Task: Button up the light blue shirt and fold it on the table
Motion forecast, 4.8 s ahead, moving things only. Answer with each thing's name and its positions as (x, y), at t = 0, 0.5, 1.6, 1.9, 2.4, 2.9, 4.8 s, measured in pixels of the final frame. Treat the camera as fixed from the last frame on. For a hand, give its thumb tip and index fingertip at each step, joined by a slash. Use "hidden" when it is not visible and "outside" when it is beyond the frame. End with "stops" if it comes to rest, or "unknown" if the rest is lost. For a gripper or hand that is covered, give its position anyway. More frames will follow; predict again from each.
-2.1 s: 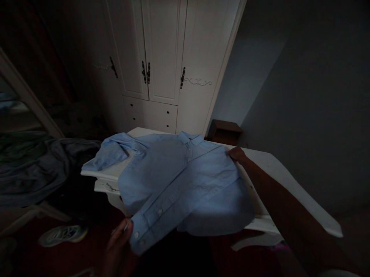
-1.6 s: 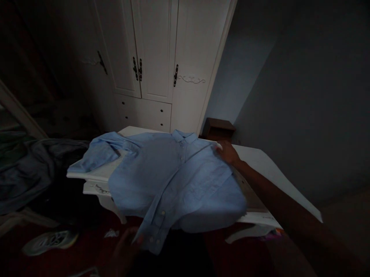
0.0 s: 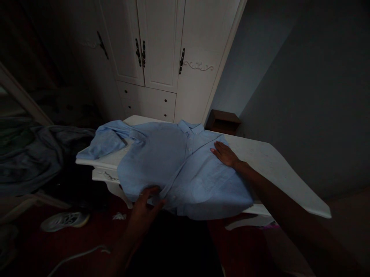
left hand: (163, 199)/(160, 190) (157, 204)/(156, 213) (161, 209)/(157, 198) (155, 208)/(155, 206) (150, 203)/(148, 216) (159, 210)/(159, 212) (158, 225)/(156, 215)
right hand: (211, 150)/(213, 145) (196, 150)/(190, 144) (180, 165)/(182, 167) (180, 163)/(185, 167) (183, 160)/(184, 165) (198, 172)/(191, 161) (209, 151)/(208, 145)

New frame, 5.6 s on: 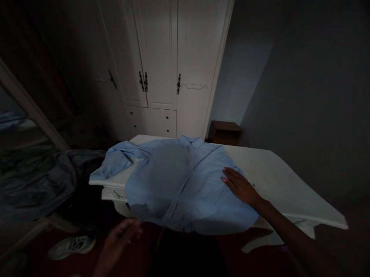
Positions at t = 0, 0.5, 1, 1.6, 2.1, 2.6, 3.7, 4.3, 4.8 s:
light blue shirt: (187, 181) (187, 183) (188, 183) (180, 177) (173, 180) (174, 184) (164, 170) (171, 171) (182, 172)
right hand: (223, 180)/(221, 172) (224, 181)/(222, 173) (225, 181)/(223, 173) (222, 175)/(220, 172) (132, 159)/(119, 161) (124, 160)/(118, 151) (99, 61)/(105, 67) (163, 108)/(170, 109) (214, 204)/(212, 215)

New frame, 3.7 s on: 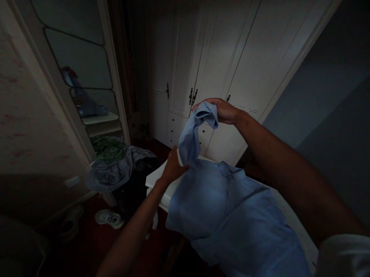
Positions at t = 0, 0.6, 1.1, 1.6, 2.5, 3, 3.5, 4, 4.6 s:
light blue shirt: (225, 212) (226, 211) (228, 209) (225, 206) (229, 211) (225, 214) (218, 209) stops
left hand: (190, 167)/(180, 144) (183, 177)/(185, 174) (185, 176)/(187, 173) (185, 177)/(187, 172) (184, 175)/(186, 173) (185, 174)/(184, 174) (186, 175)/(186, 177) (185, 173)/(184, 177) (185, 172)/(185, 174)
right hand: (197, 108)/(198, 111) (257, 173)/(259, 171) (272, 272)/outside unknown

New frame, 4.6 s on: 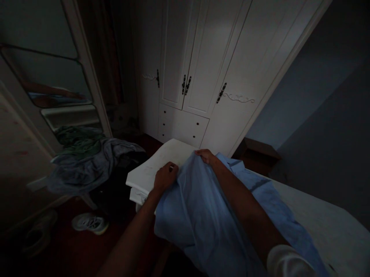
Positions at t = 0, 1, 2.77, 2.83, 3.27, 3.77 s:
light blue shirt: (220, 209) (226, 212) (226, 216) (227, 217) (219, 214) (215, 209)
left hand: (176, 166)/(177, 169) (177, 174)/(180, 171) (179, 170)/(177, 172) (180, 170)/(176, 173) (179, 170)/(174, 176) (174, 167)/(175, 166)
right hand: (192, 152)/(194, 154) outside outside outside (198, 155)/(200, 155) (194, 148)/(197, 147)

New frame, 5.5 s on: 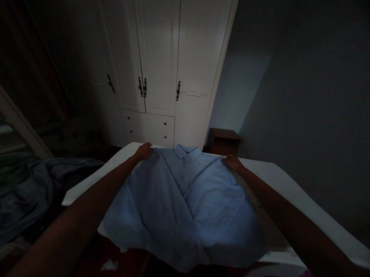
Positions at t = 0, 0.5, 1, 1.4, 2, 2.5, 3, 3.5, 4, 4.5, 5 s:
light blue shirt: (184, 199) (184, 194) (185, 193) (186, 191) (187, 197) (190, 200) (191, 199) (192, 198) (197, 196) (189, 195) (190, 197)
left hand: (154, 149)/(154, 148) (161, 145)/(160, 147) (174, 141)/(175, 138) (228, 166)/(229, 160) (230, 165)/(227, 161) (233, 168)/(228, 161) (233, 167)/(227, 160) (232, 162)/(223, 157) (193, 167)/(191, 165) (153, 251)/(151, 241) (158, 250)/(158, 254)

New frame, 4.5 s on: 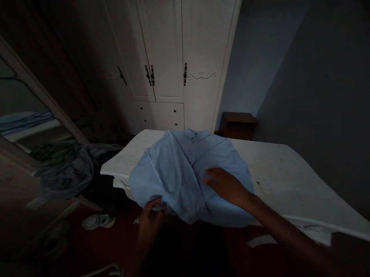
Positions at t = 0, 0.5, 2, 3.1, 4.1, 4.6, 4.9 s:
left hand: (162, 205)/(161, 200) (165, 205)/(166, 208) (172, 208)/(172, 212) (171, 202)/(165, 210) (166, 191)/(160, 201) (158, 183)/(163, 189) (158, 182)/(156, 191)
right hand: (204, 180)/(202, 174) (195, 178)/(193, 175) (211, 220)/(214, 226) (206, 212)/(204, 212) (210, 210)/(209, 210) (211, 212)/(210, 209) (212, 211)/(211, 208)

